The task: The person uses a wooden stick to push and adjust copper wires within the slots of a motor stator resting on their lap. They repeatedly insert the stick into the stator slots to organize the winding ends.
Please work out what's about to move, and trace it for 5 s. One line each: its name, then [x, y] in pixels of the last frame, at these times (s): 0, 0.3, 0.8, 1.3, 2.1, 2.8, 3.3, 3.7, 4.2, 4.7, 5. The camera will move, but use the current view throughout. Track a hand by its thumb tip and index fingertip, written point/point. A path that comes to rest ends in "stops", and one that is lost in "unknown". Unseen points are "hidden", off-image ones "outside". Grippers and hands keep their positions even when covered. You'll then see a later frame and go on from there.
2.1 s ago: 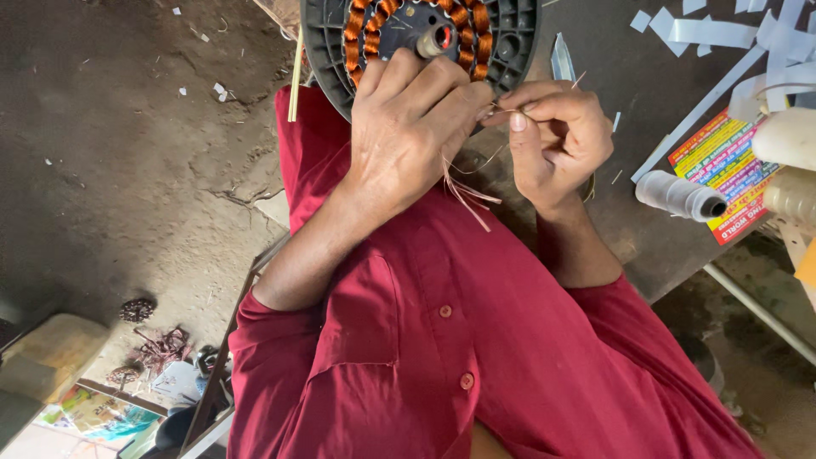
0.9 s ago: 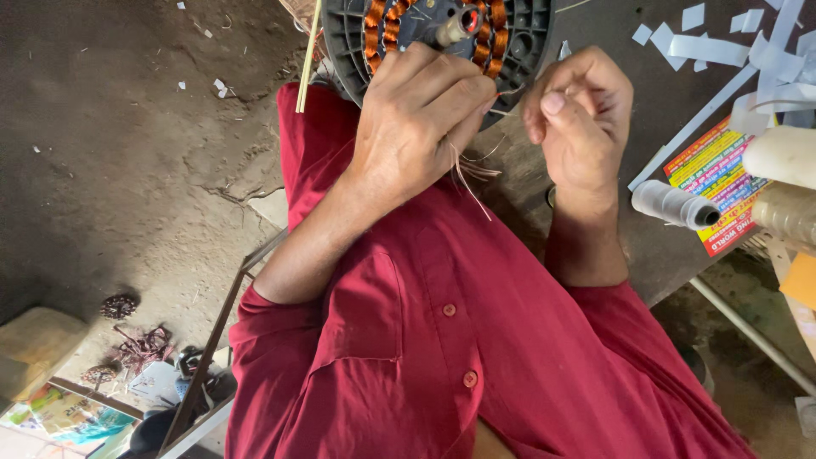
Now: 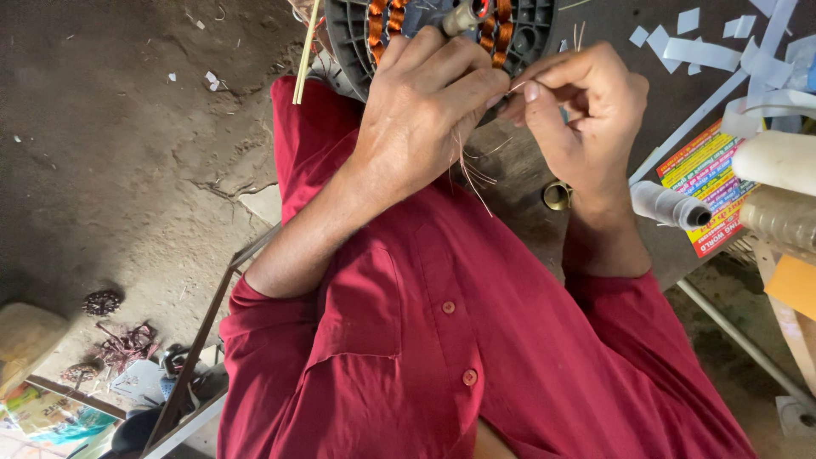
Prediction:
bunch of thin copper wire leads: [487, 117] [489, 117] [484, 141] [481, 143] [481, 127] [484, 113] [487, 114] [487, 149] [489, 132] [478, 162] [488, 146]
left hand: [484, 99]/[505, 79] [491, 99]/[502, 83] [491, 106]/[501, 86] [487, 112]/[503, 94] [479, 114]/[497, 92] [486, 94]/[475, 86] [483, 128]/[483, 112] [483, 162]/[487, 115] [493, 107]/[501, 88] [499, 124]/[501, 104] [494, 124]/[507, 112]
right hand: [533, 77]/[544, 90] [529, 68]/[543, 79] [500, 108]/[502, 112] [485, 127]/[498, 118] [518, 66]/[527, 41] [497, 103]/[513, 87] [506, 91]/[518, 87] [524, 116]/[538, 119] [518, 115]/[528, 110] [492, 133]/[506, 121] [524, 112]/[538, 112]

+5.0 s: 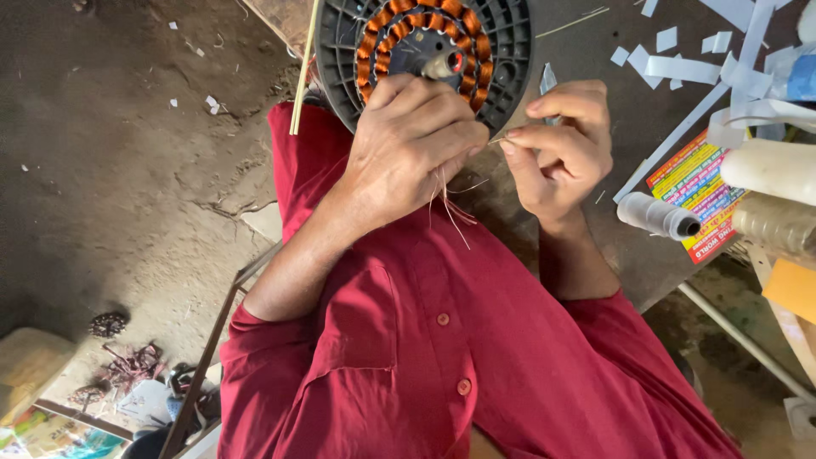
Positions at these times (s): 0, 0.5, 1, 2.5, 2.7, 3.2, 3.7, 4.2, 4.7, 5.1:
bunch of thin copper wire leads: [469, 168] [469, 167] [467, 173] [477, 184] [474, 182] [474, 187] stops
right hand: [502, 135]/[514, 135] [513, 112]/[519, 115] [494, 133]/[500, 129] [512, 128]/[514, 128] [497, 138]/[506, 131] [501, 147]/[511, 143] [494, 162]/[510, 141] [519, 151]/[508, 155] [496, 160]/[502, 154] [502, 151]/[510, 150]

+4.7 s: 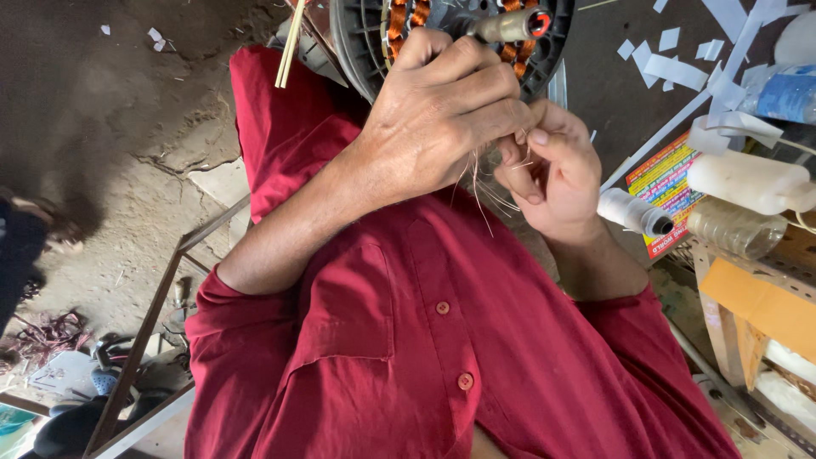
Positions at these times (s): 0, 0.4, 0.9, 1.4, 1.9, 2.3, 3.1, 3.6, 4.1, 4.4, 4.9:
motor stator with copper coils: [459, 18] [459, 20] [457, 25] [457, 27] [463, 31] [458, 29] [460, 32] [466, 24] [470, 28] [473, 51] [482, 59]
black ribbed plastic spool: [453, 15] [453, 15] [453, 15] [453, 15] [453, 15] [453, 15] [453, 15] [453, 15] [474, 16] [478, 37] [490, 39]
bunch of thin copper wire leads: [495, 166] [496, 169] [493, 173] [492, 175] [496, 173] [497, 170] [491, 175] [490, 176] [492, 147] [516, 166] [517, 162]
left hand: [505, 129]/[519, 115] [501, 127]/[513, 114] [493, 131]/[513, 113] [495, 130]/[513, 118] [505, 132]/[514, 124] [504, 128]/[516, 124] [513, 140]/[514, 123] [512, 131]/[521, 120] [417, 8]/outside [418, 46]/outside [466, 126]/[407, 2]
right hand: [516, 138]/[522, 132] [526, 129]/[536, 130] [530, 125]/[543, 126] [522, 152]/[550, 125] [536, 145]/[529, 138] [547, 135]/[530, 140] [523, 151]/[532, 135] [543, 136]/[531, 150] [581, 131]/[577, 111] [563, 162]/[594, 143] [538, 104]/[548, 90]

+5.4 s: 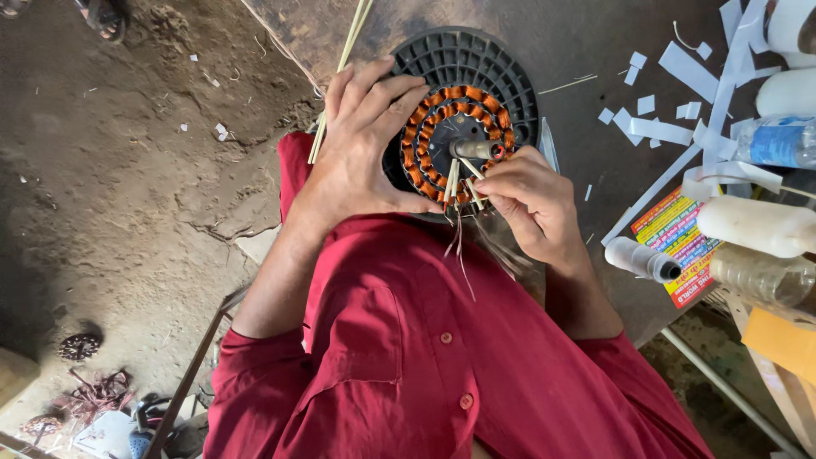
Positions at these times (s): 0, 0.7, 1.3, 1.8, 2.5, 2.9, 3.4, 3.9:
motor stator with copper coils: [456, 145] [453, 139] [454, 130] [451, 132] [453, 129] [449, 126] [449, 127] [457, 126]
bunch of thin copper wire leads: [474, 227] [448, 222] [455, 214] [462, 207] [466, 202] [468, 201] stops
left hand: [439, 215]/[422, 90] [427, 202]/[440, 85] [461, 204]/[464, 181] [469, 193]/[471, 179] [467, 187]/[464, 180] [462, 188]/[473, 177] [468, 188]/[474, 174] [471, 183]/[478, 170]
right hand: [488, 193]/[481, 186] [472, 191]/[478, 182] [467, 209]/[477, 194] [476, 193]/[483, 188] [512, 164]/[516, 159] [492, 180]/[496, 172] [495, 178]/[501, 178] [491, 173]/[500, 173]

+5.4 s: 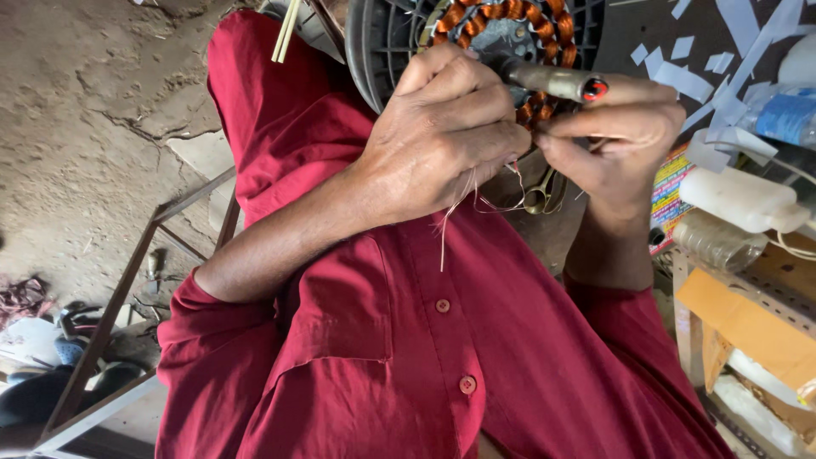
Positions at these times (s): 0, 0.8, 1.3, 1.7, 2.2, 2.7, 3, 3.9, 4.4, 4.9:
motor stator with copper coils: [502, 51] [502, 54] [504, 54] [503, 56] [507, 53] [511, 50] [506, 48] [503, 60] [512, 66] [519, 72]
bunch of thin copper wire leads: [504, 172] [510, 174] [512, 171] [511, 173] [510, 173] [501, 185] [498, 182] [520, 162] stops
right hand: [539, 129]/[551, 121] [638, 180]/[572, 136] [522, 147]/[539, 148] [580, 137]/[579, 130] [538, 155]/[551, 146] [548, 145]/[575, 145] [544, 141]/[569, 139] [544, 148]/[557, 146] [538, 143]/[555, 142] [554, 135]/[573, 131]

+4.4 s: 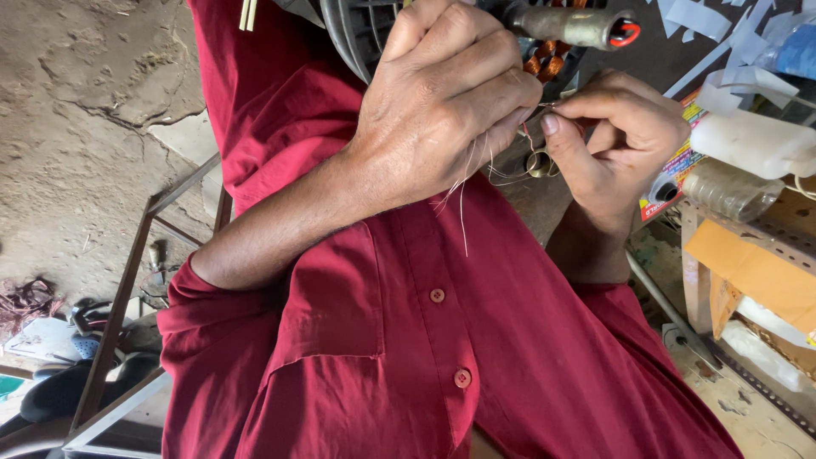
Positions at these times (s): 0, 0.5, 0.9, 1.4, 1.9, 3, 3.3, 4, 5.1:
motor stator with copper coils: [513, 18] [520, 25] [524, 30] [527, 36] [528, 32] outside [521, 5] [527, 11] [514, 4]
left hand: [513, 117]/[523, 96] [516, 117]/[523, 96] [516, 117]/[525, 97] [515, 124]/[528, 99] [519, 119]/[531, 97] [531, 131]/[538, 96] [526, 128]/[536, 100] [531, 127]/[544, 107] [522, 117]/[537, 93]
right hand: [543, 110]/[562, 107] [561, 99]/[583, 94] [558, 121]/[579, 117] [561, 137]/[569, 139] [667, 146]/[634, 82] [553, 99]/[555, 102] [555, 107]/[568, 108] [567, 102]/[570, 110] [559, 101]/[561, 102]

